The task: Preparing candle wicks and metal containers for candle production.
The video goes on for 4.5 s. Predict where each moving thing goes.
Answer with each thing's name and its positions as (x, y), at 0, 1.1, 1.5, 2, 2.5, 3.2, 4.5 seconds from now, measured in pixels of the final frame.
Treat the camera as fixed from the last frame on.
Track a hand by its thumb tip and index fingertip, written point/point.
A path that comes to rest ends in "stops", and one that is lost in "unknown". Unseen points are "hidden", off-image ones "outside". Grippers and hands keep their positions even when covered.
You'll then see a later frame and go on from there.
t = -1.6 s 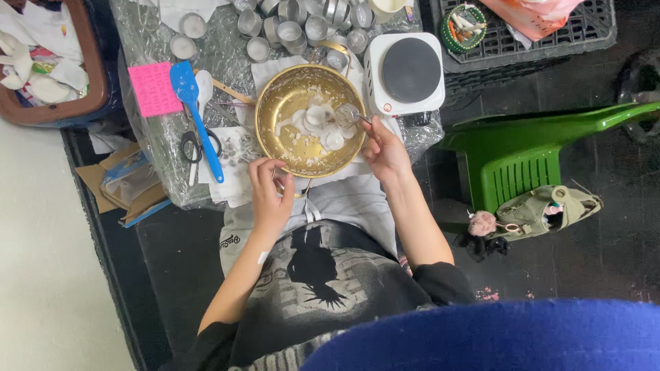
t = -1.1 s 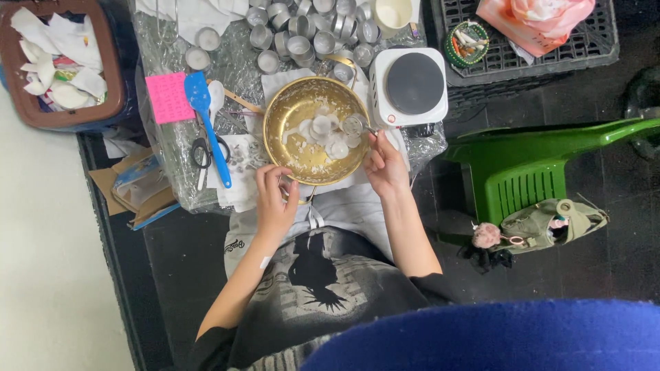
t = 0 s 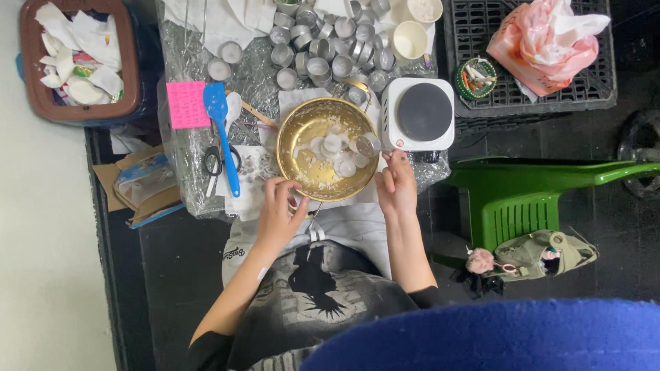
metal tweezers: (384, 154) (394, 123) (407, 139) (395, 131) (377, 144) (364, 169) hidden
aluminum tealight cup: hidden hidden (344, 26) (355, 56) (340, 126) (335, 157) (310, 146)
aluminum tealight cup: hidden hidden (354, 29) (370, 56) (355, 122) (349, 157) (375, 151)
left hand: (307, 200)/(298, 186) (351, 48)/(353, 21) (349, 40)/(345, 16) (358, 75)/(359, 42) (346, 143)/(339, 112) (337, 174)/(339, 147) (296, 121)/(326, 147)
right hand: (399, 154)/(392, 154) (400, 125)/(404, 122) (410, 139)/(414, 137) (413, 125)/(409, 120) (361, 141)/(360, 136) (343, 169)/(344, 145) (396, 145)/(368, 153)

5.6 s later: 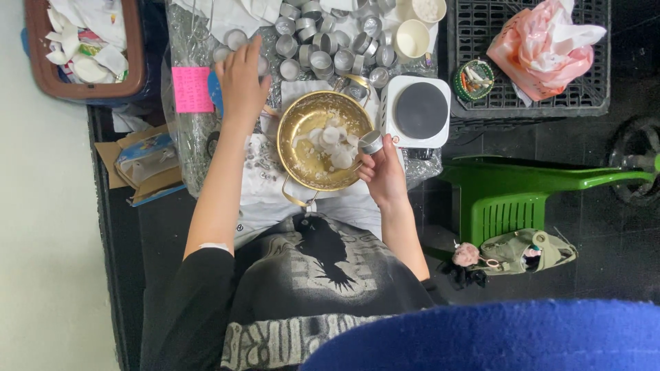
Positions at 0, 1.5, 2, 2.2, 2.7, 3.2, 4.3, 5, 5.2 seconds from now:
metal tweezers: hidden (371, 150) (370, 155) (370, 156) (377, 156) (375, 156) (372, 161) (396, 118) (369, 134)
aluminum tealight cup: hidden hidden hidden hidden hidden (345, 11) (246, 37) stops
aluminum tealight cup: hidden hidden hidden hidden hidden hidden hidden (376, 104) (358, 123)
left hand: (271, 79)/(258, 38) (289, 74)/(272, 28) (246, 41)/(226, 1) (320, 19)/(325, 7) (355, 10)/(359, 6) (351, 20)/(348, 12) (371, 2)/outside (362, 104)/(369, 94) (346, 132)/(354, 114)
right hand: (391, 136)/(367, 147) (360, 150)/(349, 154) (359, 155)/(348, 157) (358, 155)/(348, 159) (363, 157)/(354, 160) (363, 157)/(353, 159) (360, 163)/(350, 165) (372, 118)/(379, 91) (360, 133)/(356, 112)

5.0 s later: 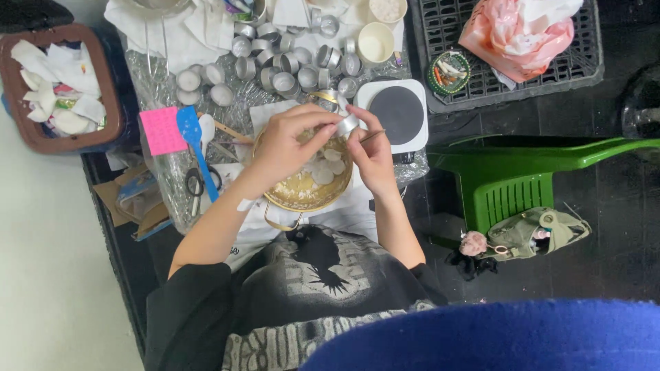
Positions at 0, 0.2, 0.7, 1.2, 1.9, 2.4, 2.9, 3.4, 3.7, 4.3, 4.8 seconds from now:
metal tweezers: (371, 135) (348, 153) (372, 173) hidden hidden hidden hidden hidden hidden hidden hidden
aluminum tealight cup: (348, 126) (333, 147) (290, 159) (301, 162) (304, 172) (319, 179) stops
left hand: (332, 130)/(337, 119) (320, 161)/(325, 143) (293, 168)/(288, 168) (307, 172)/(298, 168) (293, 169)/(306, 170) (310, 170)/(319, 177) (321, 188)/(326, 178) (324, 190)/(327, 180) (328, 192)/(327, 177) stops
right hand: (347, 138)/(350, 110) (338, 153)/(332, 133) (398, 159)/(373, 162) (361, 173)/(359, 160) (378, 183)/(377, 173) (339, 184)/(336, 179) (341, 181)/(339, 179) (340, 183)/(340, 181) (340, 181)/(338, 179) (337, 180)/(335, 177) (334, 180)/(333, 177)

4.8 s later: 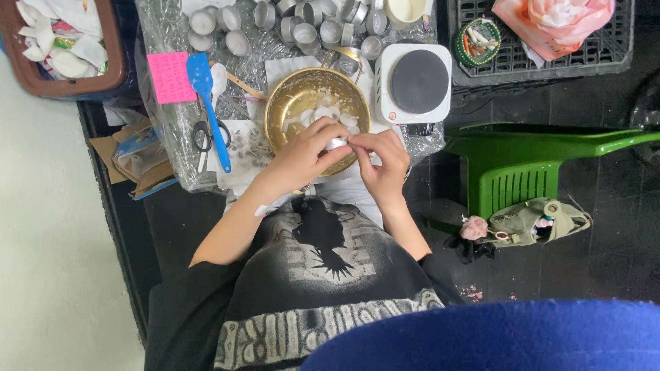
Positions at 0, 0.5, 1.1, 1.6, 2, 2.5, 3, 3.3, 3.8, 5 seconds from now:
aluminum tealight cup: (336, 143) (332, 140) (343, 130) (347, 132) (343, 130) (343, 140) (344, 145) (333, 136) (319, 137) (322, 144)
left hand: (349, 154)/(348, 139) (345, 151)/(341, 135) (339, 144)/(343, 139) (326, 127)/(320, 124) (341, 145)/(342, 115) (340, 154)/(347, 122) (337, 153)/(349, 127) (323, 134)/(338, 117) (299, 117)/(328, 126) (334, 157)/(331, 128)
right hand: (353, 143)/(354, 139) (357, 142)/(357, 136) (351, 148)/(351, 143) (354, 149)/(355, 144) (348, 148)/(350, 143) (349, 152)/(349, 149) (347, 147)/(346, 142) (361, 133)/(364, 129) (349, 139)/(352, 135) (355, 141)/(355, 138)

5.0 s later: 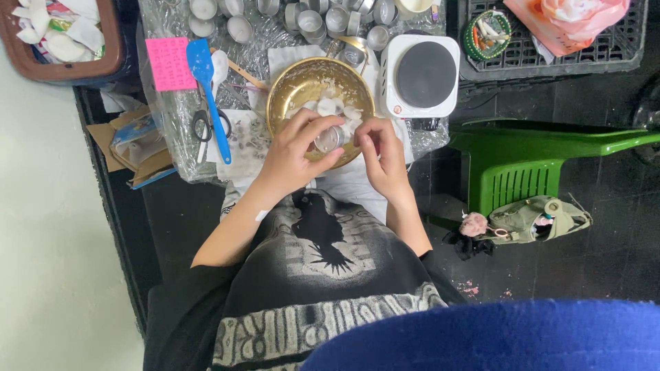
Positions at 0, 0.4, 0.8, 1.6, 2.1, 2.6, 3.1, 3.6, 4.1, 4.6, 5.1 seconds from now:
aluminum tealight cup: (329, 138) (332, 141) (331, 138) (336, 137) (334, 134) (333, 133) (316, 130) (314, 128) (326, 131) (338, 139) (325, 122)
left hand: (340, 152)/(339, 122) (344, 158)/(345, 124) (340, 151)/(346, 118) (344, 150)/(349, 117) (345, 146)/(348, 113) (346, 148)/(348, 113) (311, 129)/(331, 119) (316, 125)/(321, 116) (326, 135)/(329, 123) (317, 134)/(311, 134) (333, 142)/(325, 112)
right hand: (362, 136)/(362, 133) (359, 130)/(358, 130) (351, 135)/(353, 136) (360, 132)/(363, 133) (355, 135)/(358, 137) (355, 135)/(358, 137) (354, 126)/(361, 130) (344, 132)/(342, 128) (335, 134)/(339, 124) (347, 135)/(349, 130) (349, 135)/(353, 134)

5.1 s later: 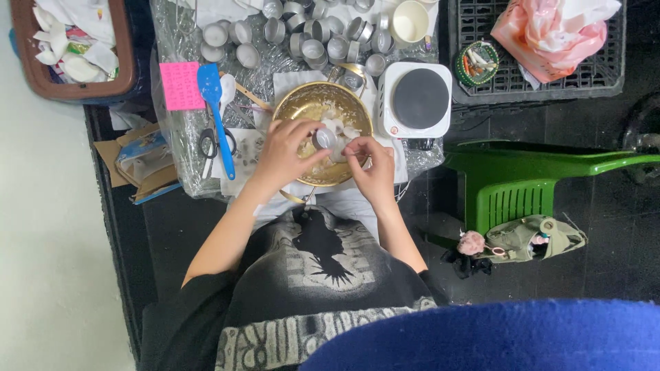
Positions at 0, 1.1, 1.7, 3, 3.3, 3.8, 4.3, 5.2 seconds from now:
aluminum tealight cup: hidden hidden hidden (274, 94) (304, 123) (328, 139) (332, 141) (323, 147)
left hand: (331, 157)/(324, 129) (322, 53)/outside (268, 67)/(250, 30) (259, 88)/(274, 81) (294, 122)/(300, 105) (314, 135)/(322, 129) (325, 155)/(322, 120) (309, 134)/(329, 136)
right hand: (347, 151)/(351, 150) (336, 163)/(342, 160) (337, 163)/(339, 159) (359, 154)/(356, 153) (341, 158)/(341, 144) (336, 147)/(340, 133) (350, 151)/(356, 132) (357, 149)/(355, 142)

